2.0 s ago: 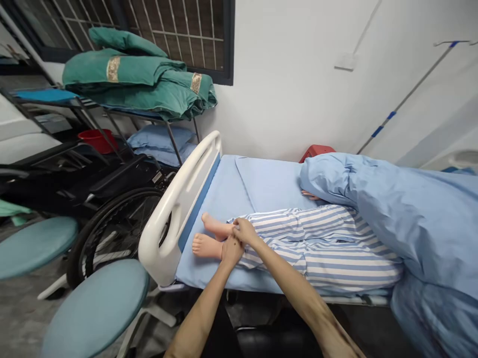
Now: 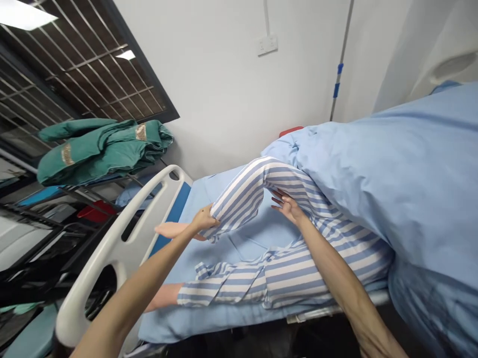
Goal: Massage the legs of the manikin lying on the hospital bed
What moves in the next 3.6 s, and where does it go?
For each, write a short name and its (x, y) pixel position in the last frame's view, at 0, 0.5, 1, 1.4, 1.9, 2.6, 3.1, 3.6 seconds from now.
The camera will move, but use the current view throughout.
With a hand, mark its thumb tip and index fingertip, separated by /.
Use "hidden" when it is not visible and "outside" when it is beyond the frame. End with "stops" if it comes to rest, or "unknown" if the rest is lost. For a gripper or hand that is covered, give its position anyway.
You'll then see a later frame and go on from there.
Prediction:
manikin leg in striped pajamas: (258, 177) (247, 208) (251, 194) (264, 176) (261, 178) (245, 194) (250, 193) (258, 186)
left hand: (217, 222)/(218, 208) (177, 224)/(187, 208) (197, 225)/(198, 210) (241, 225)/(232, 217) (219, 220)/(211, 206) (184, 202)/(185, 185) (192, 214)/(190, 200) (230, 228)/(223, 217)
right hand: (283, 198)/(277, 189) (273, 226)/(273, 218) (273, 212)/(276, 209) (277, 207)/(280, 199) (278, 208)/(281, 197) unknown

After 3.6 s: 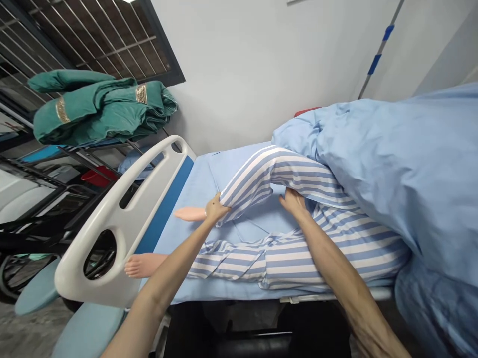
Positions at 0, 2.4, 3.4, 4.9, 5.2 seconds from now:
manikin leg in striped pajamas: (267, 167) (240, 217) stops
manikin leg in striped pajamas: (265, 262) (265, 262) (252, 274) (311, 233) (307, 238)
left hand: (232, 207)/(226, 196) (209, 245)/(214, 227) (165, 269)/(177, 256) (248, 278)/(246, 260) (239, 280)/(238, 262)
right hand: (283, 194)/(287, 188) (275, 223)/(278, 216) (266, 317)/(270, 305) (354, 314)/(359, 306) (348, 316)/(350, 309)

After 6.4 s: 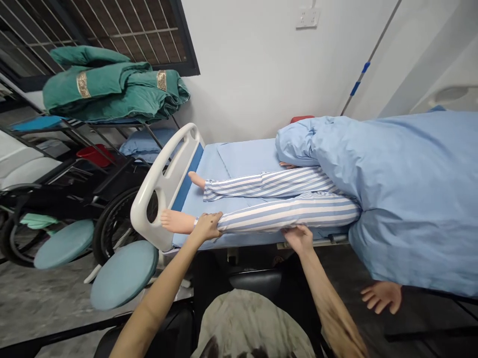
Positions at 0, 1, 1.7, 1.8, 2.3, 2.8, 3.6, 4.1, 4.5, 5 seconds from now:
manikin leg in striped pajamas: (280, 213) (300, 202) (278, 221) (279, 219) (291, 209) (297, 200) (293, 208) (277, 219) (273, 219) (263, 219)
left hand: (220, 231)/(223, 220) (250, 229)/(250, 217) (211, 229)/(217, 218) (211, 228)/(216, 217) (228, 225)/(230, 213) (246, 226)/(245, 213) (239, 230)/(239, 218) (213, 225)/(219, 216) (215, 222)/(220, 214) (220, 222)/(223, 214)

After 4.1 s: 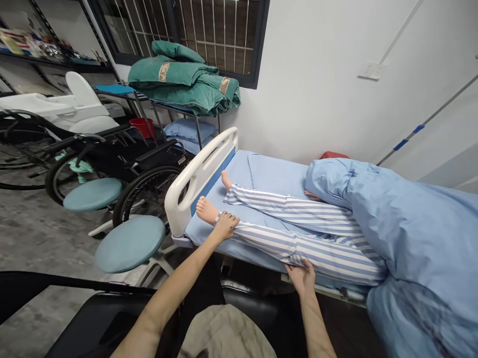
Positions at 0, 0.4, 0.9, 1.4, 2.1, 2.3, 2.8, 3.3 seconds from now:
manikin leg in striped pajamas: (291, 248) (286, 244) (277, 242) (275, 241) stops
left hand: (231, 229)/(238, 223) (232, 227)/(238, 220) (235, 228)/(239, 221) (243, 219)/(242, 218) (247, 215)/(242, 219) (247, 216)/(242, 220) unknown
right hand: (304, 259)/(300, 259) (295, 257)/(296, 259) (296, 282)/(297, 278) (289, 236)/(289, 234) (289, 231)/(288, 232) (289, 232)/(287, 234) (290, 229)/(289, 229) (292, 224)/(290, 227)

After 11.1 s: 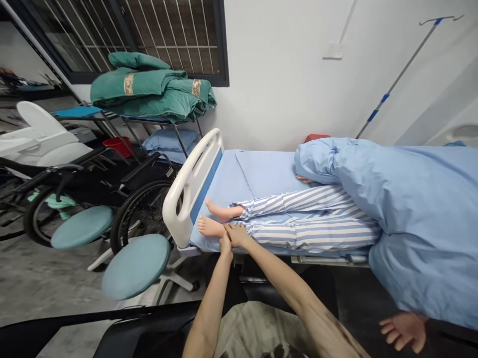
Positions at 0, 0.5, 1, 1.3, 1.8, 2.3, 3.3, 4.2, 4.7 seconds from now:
right hand: (228, 242)/(224, 226) (227, 234)/(228, 229) (227, 236)/(228, 225) (217, 254)/(218, 233) (219, 221)/(219, 208) (222, 218)/(224, 209) (225, 219)/(226, 210) stops

